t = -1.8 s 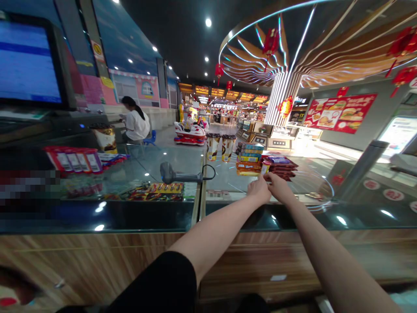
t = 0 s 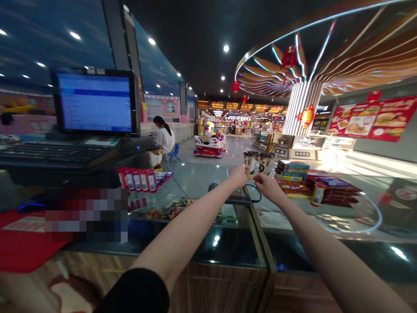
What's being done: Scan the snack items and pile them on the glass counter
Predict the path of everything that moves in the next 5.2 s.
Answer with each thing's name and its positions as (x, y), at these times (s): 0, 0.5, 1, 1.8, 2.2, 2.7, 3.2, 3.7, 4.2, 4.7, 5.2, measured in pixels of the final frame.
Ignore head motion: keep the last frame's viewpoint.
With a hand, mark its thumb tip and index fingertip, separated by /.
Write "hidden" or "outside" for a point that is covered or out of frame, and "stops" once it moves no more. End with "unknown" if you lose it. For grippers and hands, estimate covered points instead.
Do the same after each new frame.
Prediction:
purple and red snack packet: (152, 181) (152, 181) (152, 181) hidden hidden hidden (153, 185) (153, 186) (169, 183) (194, 174) (219, 171)
left hand: (244, 177)/(249, 171) (198, 174)/(205, 169) (181, 172)/(187, 169) (164, 177)/(169, 174) (161, 176)/(167, 170) (152, 173)/(160, 168) (139, 184)/(147, 178) (145, 191)/(151, 183) (160, 190)/(169, 180) (186, 182)/(195, 171) (213, 181)/(220, 168)
right hand: (257, 183)/(253, 182) (233, 183)/(230, 182) (236, 187)/(233, 186) (237, 187)/(234, 185) (216, 174)/(213, 172) (176, 186)/(172, 183) (162, 190)/(159, 184) (158, 189)/(154, 185) (170, 181)/(170, 183) (195, 171)/(197, 173) (222, 168)/(223, 170)

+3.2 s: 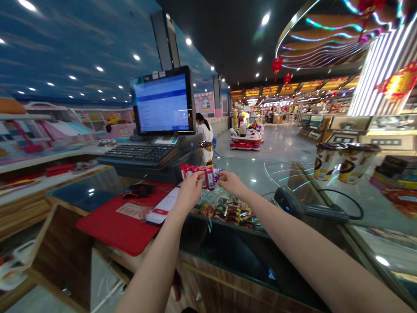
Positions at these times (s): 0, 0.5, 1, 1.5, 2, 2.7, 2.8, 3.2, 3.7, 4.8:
purple and red snack packet: (210, 178) (209, 179) (225, 177) (253, 168) (290, 165) (283, 169) (280, 168) (278, 171) stops
black handheld barcode scanner: (296, 206) (296, 206) (296, 206) (296, 206) (296, 206) (296, 206) (296, 206) (296, 206) (298, 195) (302, 191)
left hand: (199, 177)/(204, 171) (204, 184)/(207, 176) (217, 184)/(223, 173) (243, 177)/(252, 164) (276, 177)/(285, 162) (269, 176)/(273, 166) (266, 176)/(270, 167) (265, 177)/(266, 169) (264, 177)/(266, 170) (262, 178)/(264, 169)
right hand: (218, 183)/(214, 177) (214, 182)/(210, 178) (225, 175)/(225, 176) (252, 164)/(254, 167) (289, 161)/(290, 165) (300, 169)/(299, 171) (302, 171)/(299, 172) (310, 214)/(297, 191) (309, 211)/(298, 195) (311, 209)/(299, 193)

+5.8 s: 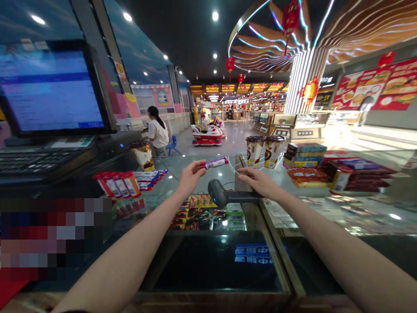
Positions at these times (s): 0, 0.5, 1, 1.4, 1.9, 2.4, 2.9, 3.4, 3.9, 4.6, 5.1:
purple and red snack packet: (216, 163) (234, 159) (259, 155) (280, 158) (305, 172) (314, 179) (314, 176) (320, 175) (328, 174) (332, 173) (328, 180)
left hand: (207, 170)/(207, 162) (222, 165)/(224, 157) (249, 163)/(253, 156) (267, 174)/(272, 163) (299, 192)/(301, 173) (312, 200)/(313, 179) (308, 200)/(310, 178) (309, 198)/(314, 178) (316, 197)/(319, 178) (317, 196)/(320, 178) (304, 189)/(308, 174)
right hand: (239, 177)/(235, 173) (245, 162)/(245, 159) (267, 150)/(271, 149) (282, 153)/(286, 149) (303, 165)/(307, 159) (315, 175)/(317, 164) (317, 189)/(313, 183) (320, 191)/(311, 183) (325, 192)/(318, 183) (328, 193)/(321, 183) (318, 189)/(312, 181)

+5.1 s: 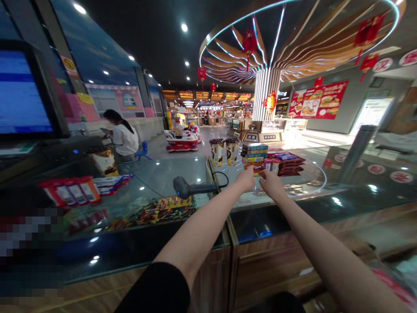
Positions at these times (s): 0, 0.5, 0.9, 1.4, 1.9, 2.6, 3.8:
long blue and white snack stick: hidden hidden hidden (112, 192) (110, 193) (106, 195) (168, 175)
left hand: (251, 180)/(255, 168) (222, 170)/(226, 163) (192, 163)/(196, 160) (149, 178)/(155, 172) (130, 193)/(126, 190) (140, 191)/(143, 186) (164, 181)/(162, 175)
right hand: (262, 179)/(259, 174) (237, 175)/(235, 170) (214, 172)/(211, 169) (199, 176)/(195, 174) (199, 177)/(198, 176) (193, 175)/(192, 177) (198, 177)/(197, 173)

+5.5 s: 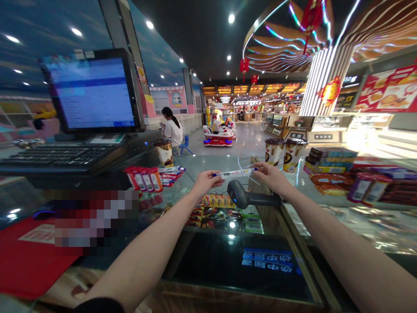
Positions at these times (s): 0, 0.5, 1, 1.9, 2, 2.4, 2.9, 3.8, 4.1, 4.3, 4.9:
long blue and white snack stick: (235, 173) (227, 172) (227, 172) (227, 173) (227, 173) (227, 172) (229, 171) (239, 160) (262, 161) (281, 166) (307, 182)
left hand: (224, 177)/(222, 174) (219, 175)/(216, 173) (218, 175)/(216, 173) (219, 176)/(216, 174) (218, 175)/(215, 174) (217, 175)/(216, 173) (218, 173)/(216, 171) (226, 159)/(226, 157) (247, 152)/(247, 147) (267, 152)/(266, 147) (298, 176)/(302, 166)
right hand: (254, 172)/(252, 165) (255, 207)/(245, 192) (252, 203)/(246, 191) (249, 202)/(243, 191) (250, 206)/(244, 192) (252, 210)/(246, 193) (252, 176)/(249, 170) (261, 169)/(258, 164) (283, 175)/(273, 164) (299, 181)/(293, 172) (314, 192)/(315, 190)

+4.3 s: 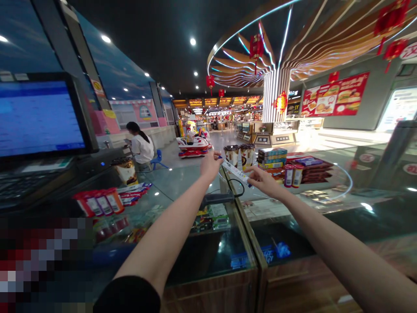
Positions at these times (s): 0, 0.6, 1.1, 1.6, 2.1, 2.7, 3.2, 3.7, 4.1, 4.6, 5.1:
long blue and white snack stick: (235, 170) (258, 180) (262, 182) (263, 183) (265, 187) stops
left hand: (223, 161)/(222, 156) (250, 177)/(253, 168) (259, 192)/(266, 186) (261, 194)/(267, 188) (260, 195)/(263, 182) (250, 183)/(255, 179) (221, 175)/(229, 172) (186, 180)/(196, 175) (161, 187)/(168, 181) (156, 194)/(151, 186) (164, 194)/(156, 195)
right hand: (248, 180)/(244, 174) (263, 188)/(264, 186) (269, 188)/(268, 188) (268, 187)/(267, 187) (271, 183)/(269, 183) (264, 183)/(259, 180) (243, 180)/(239, 177) (222, 180)/(219, 178) (212, 182)/(209, 180) stops

